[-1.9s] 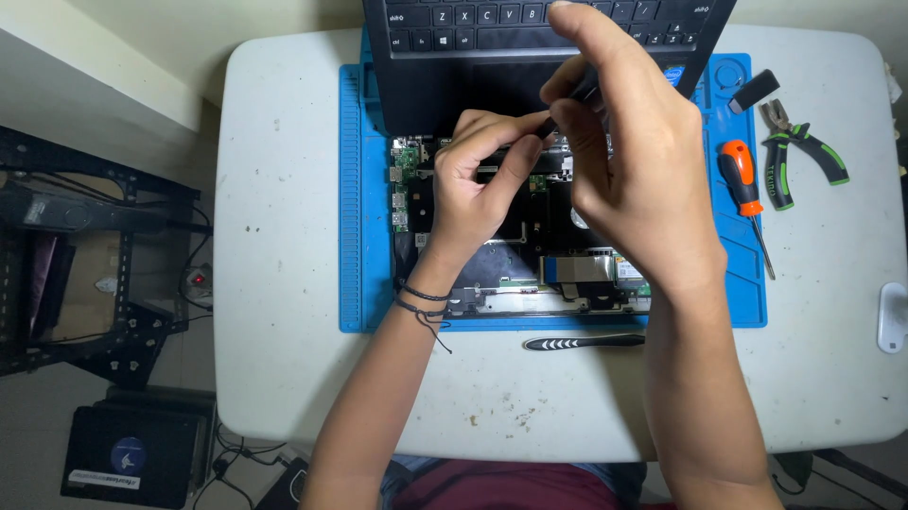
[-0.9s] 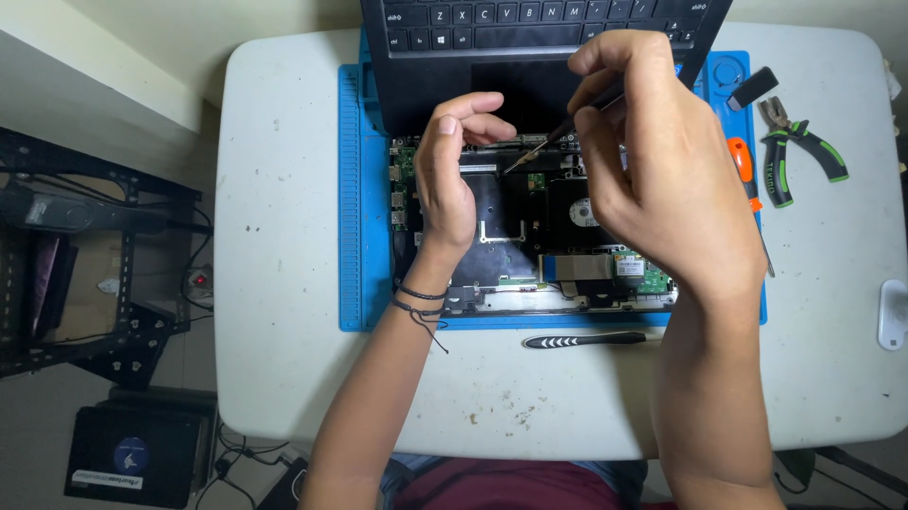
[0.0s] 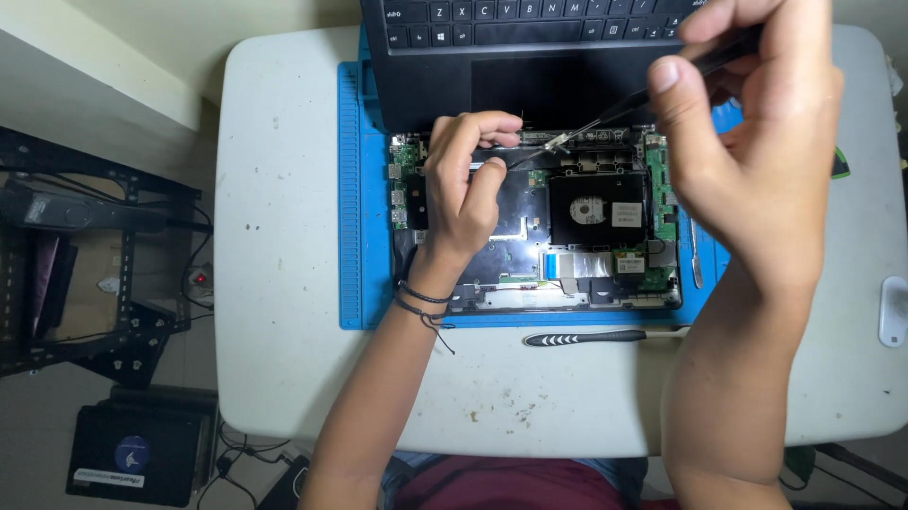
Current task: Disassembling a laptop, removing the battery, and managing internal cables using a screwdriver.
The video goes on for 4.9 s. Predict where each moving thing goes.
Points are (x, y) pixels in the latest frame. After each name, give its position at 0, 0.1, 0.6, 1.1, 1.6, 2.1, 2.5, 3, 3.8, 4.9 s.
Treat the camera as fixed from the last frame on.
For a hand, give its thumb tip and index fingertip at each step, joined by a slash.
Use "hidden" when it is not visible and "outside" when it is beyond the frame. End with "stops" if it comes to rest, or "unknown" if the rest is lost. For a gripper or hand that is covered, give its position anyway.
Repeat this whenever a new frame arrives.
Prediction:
black precision screwdriver with blue cap: (624, 108) (647, 100) (669, 99) (594, 124) (607, 151) (596, 183) (588, 194) stops
long black laptop battery: (539, 147) (539, 147) (539, 147) (539, 147) (539, 147) (539, 147) (539, 147) (522, 155) (530, 151) (529, 149)
left hand: (494, 162)/(519, 130) (504, 164)/(527, 154) (511, 136)/(519, 133) (545, 164)/(542, 160) (482, 149)/(510, 142) (483, 169)/(503, 153) (490, 179)/(507, 160) (516, 184)/(515, 161) (518, 175)/(517, 150) (511, 155)/(525, 137)
right hand: (669, 54)/(703, 34) (701, 42)/(743, 30) (724, 32)/(768, 18) (611, 87)/(629, 64) (634, 116)/(651, 109) (606, 168)/(614, 159) (600, 140)/(591, 138) (591, 125)/(591, 113) (615, 112)/(622, 95) (602, 116)/(611, 101)

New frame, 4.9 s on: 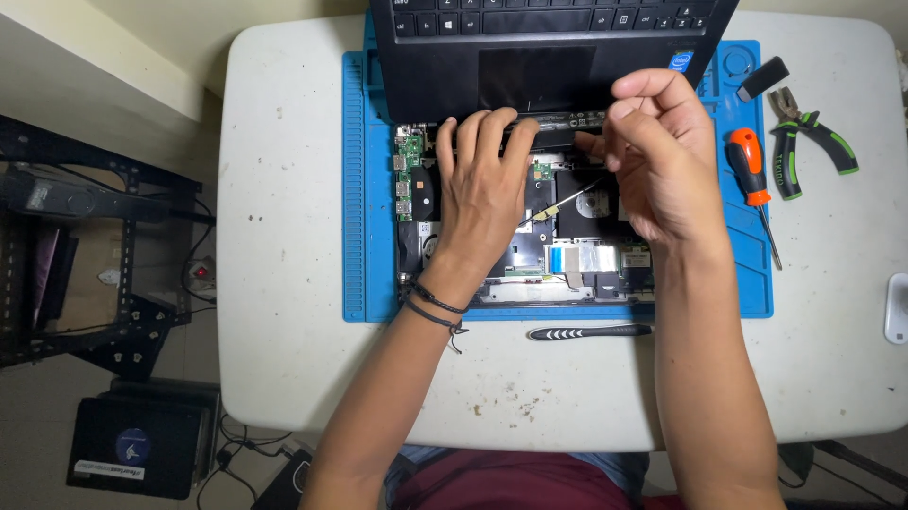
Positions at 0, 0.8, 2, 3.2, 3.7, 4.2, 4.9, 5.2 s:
long black laptop battery: (545, 135) (539, 134) (561, 96) (607, 104) (358, 218) (343, 219) (351, 219) (357, 215)
left hand: (517, 147)/(533, 129) (525, 159)/(528, 137) (536, 148)/(523, 102) (506, 169)/(518, 143) (550, 197)/(536, 167) (555, 191)/(539, 196) stops
right hand: (611, 107)/(621, 92) (554, 151)/(559, 152) (581, 110)/(642, 74) (646, 82)/(659, 78) (386, 192)/(393, 159) (363, 205)/(352, 199) (368, 221)/(365, 199) (374, 234)/(369, 206)

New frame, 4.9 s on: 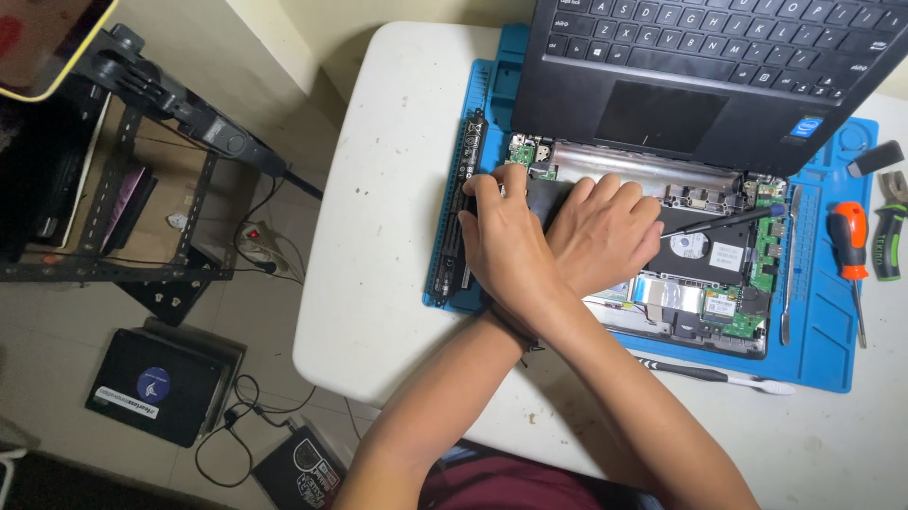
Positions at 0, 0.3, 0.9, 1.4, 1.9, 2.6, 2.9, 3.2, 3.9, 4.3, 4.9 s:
black precision screwdriver with blue cap: (704, 225) (704, 225) (704, 225) (769, 194) (796, 180) (784, 181) (782, 181) (783, 178) (762, 212) (753, 228) (729, 235)
long black laptop battery: (458, 210) (466, 208) (484, 207) stops
left hand: (656, 224)/(638, 226) (664, 227)/(641, 230) (690, 236)/(675, 236) (691, 216)/(677, 220) (683, 222)/(679, 217) (683, 222)/(680, 218) (683, 221)/(680, 216) (678, 222)/(676, 215) (657, 217)/(662, 213) (630, 215)/(643, 212) (545, 212)/(553, 207)
right hand: (469, 215)/(472, 194) (474, 228)/(476, 202) (756, 205)/(746, 170) (814, 186)/(806, 180) (893, 133)/(895, 145) (853, 138)/(859, 141) (855, 136)/(861, 139) (853, 133)/(860, 139) (741, 127)/(762, 111) (536, 196)/(541, 161) (550, 178)/(552, 165)

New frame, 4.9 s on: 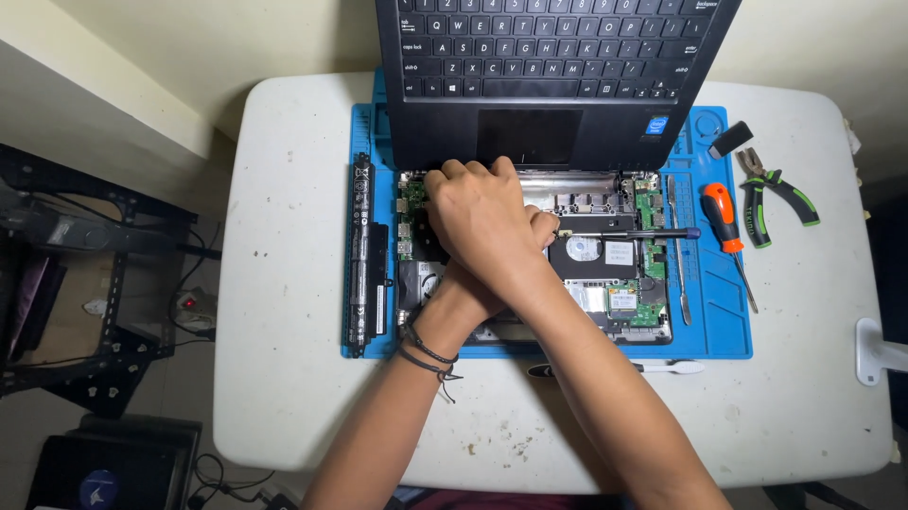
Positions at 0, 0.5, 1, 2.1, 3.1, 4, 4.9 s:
black precision screwdriver with blue cap: (624, 234) (621, 236) (622, 230) (631, 180) (655, 168) (699, 168) (754, 155)
left hand: (453, 241)/(458, 237) (458, 242)/(465, 233) (517, 229)/(532, 215) (536, 233)/(544, 207) (511, 235)/(527, 217) (526, 233)/(533, 222) (525, 232)/(533, 221)
right hand: (445, 210)/(444, 198) (438, 204)/(445, 207) (434, 184)/(436, 187) (679, 132)/(668, 142) (709, 110)/(706, 128) (771, 113)/(759, 126) (834, 113)/(817, 116)

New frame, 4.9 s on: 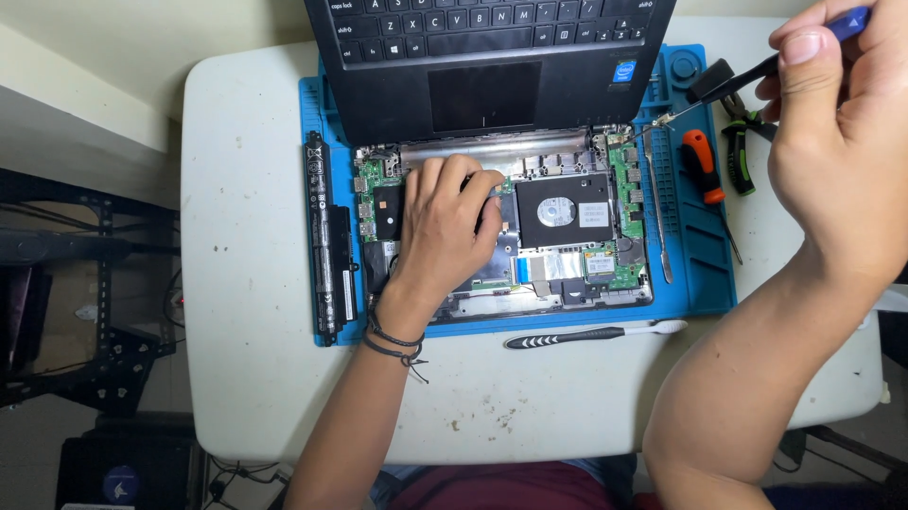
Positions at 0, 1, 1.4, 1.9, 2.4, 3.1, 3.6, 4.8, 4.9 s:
black precision screwdriver with blue cap: (724, 88) (717, 80) (706, 78) stops
right hand: (808, 28)/(791, 35) (794, 17)/(775, 32) (767, 14)/(744, 29) (764, 2)/(755, 25) (764, 11)/(764, 19) (758, 18)/(769, 33) (766, 17)/(771, 32) (767, 29)/(761, 18) (772, 26)/(764, 18)

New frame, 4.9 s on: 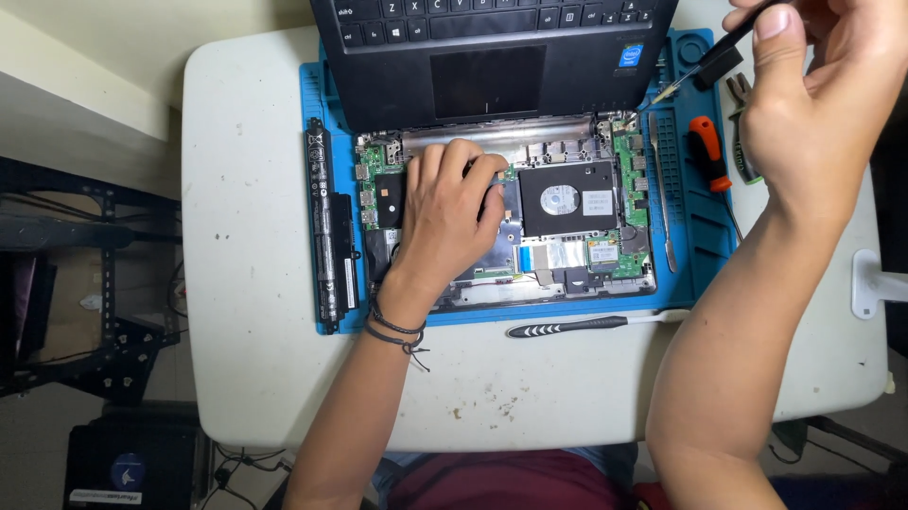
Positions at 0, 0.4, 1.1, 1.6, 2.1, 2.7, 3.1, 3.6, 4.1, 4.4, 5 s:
black precision screwdriver with blue cap: (707, 60) (712, 59) (726, 60) (729, 58) (728, 62) (731, 64) (727, 68) (731, 68) (727, 71) (658, 92) (632, 98)
left hand: (494, 184)/(501, 173) (495, 184)/(501, 172) (495, 185)/(501, 171) (495, 185)/(501, 170) (495, 185)/(500, 171) (495, 185)/(500, 171) (495, 185)/(500, 171) (495, 185)/(500, 171) (498, 184)/(501, 169) (512, 184)/(508, 173) (514, 181)/(511, 179)
right hand: (783, 1)/outside (792, 3)/outside (797, 20)/(804, 2) (800, 30)/(815, 13) (782, 47)/(805, 18) (785, 22)/(803, 13) (788, 26)/(792, 0) (794, 18)/(816, 2) (817, 9)/outside (725, 15)/(738, 24) (687, 27)/(699, 26)

